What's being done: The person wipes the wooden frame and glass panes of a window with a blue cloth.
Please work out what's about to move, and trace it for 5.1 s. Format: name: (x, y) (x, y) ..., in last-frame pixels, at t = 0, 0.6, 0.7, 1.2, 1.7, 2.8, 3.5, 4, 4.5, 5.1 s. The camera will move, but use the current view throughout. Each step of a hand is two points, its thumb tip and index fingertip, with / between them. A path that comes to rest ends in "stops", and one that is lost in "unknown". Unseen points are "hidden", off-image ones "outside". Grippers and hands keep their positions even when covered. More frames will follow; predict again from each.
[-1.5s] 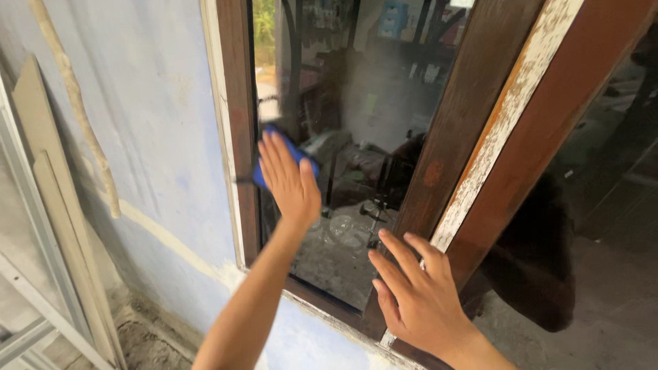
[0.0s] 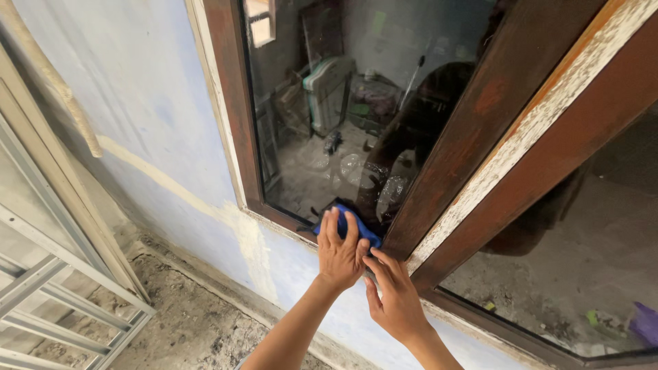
blue cloth: (347, 226) (342, 237) (342, 238) (357, 204) (359, 185) (364, 121) outside (380, 61) outside outside
left hand: (366, 239)/(348, 213) (342, 236)/(338, 219) (339, 238)/(337, 221) (351, 201)/(344, 183) (329, 184)/(342, 165) (175, 96)/(180, 72) (161, 38)/(162, 41) (153, 24)/(162, 49) (153, 24)/(165, 48) (148, 20)/(165, 51)
right hand: (367, 282)/(367, 260) (354, 267)/(367, 243) (351, 268)/(368, 244) (354, 236)/(385, 208) (316, 206)/(362, 190) (331, 158)/(320, 118) (312, 65)/outside (331, 112)/(343, 53) (315, 68)/outside outside

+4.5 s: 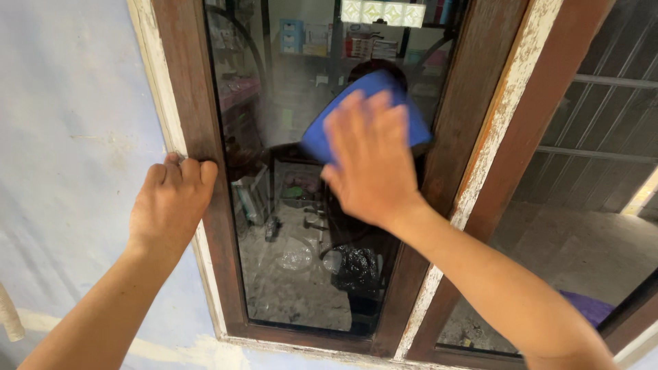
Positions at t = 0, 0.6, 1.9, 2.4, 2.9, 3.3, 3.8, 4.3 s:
blue cloth: (367, 121) (340, 47) (268, 155) (274, 240) (281, 277) (311, 293) (383, 326) outside
left hand: (177, 169)/(192, 186) (175, 167)/(193, 189) (189, 168)/(196, 174) (192, 176)/(192, 167) (232, 265)/(227, 244) (274, 336)/(273, 320) outside outside
right hand: (330, 174)/(334, 123) (309, 119)/(291, 60) (259, 204)/(239, 167) (276, 261)/(251, 246) (276, 301)/(260, 282) (311, 317)/(298, 299) (378, 344)/(367, 332) outside

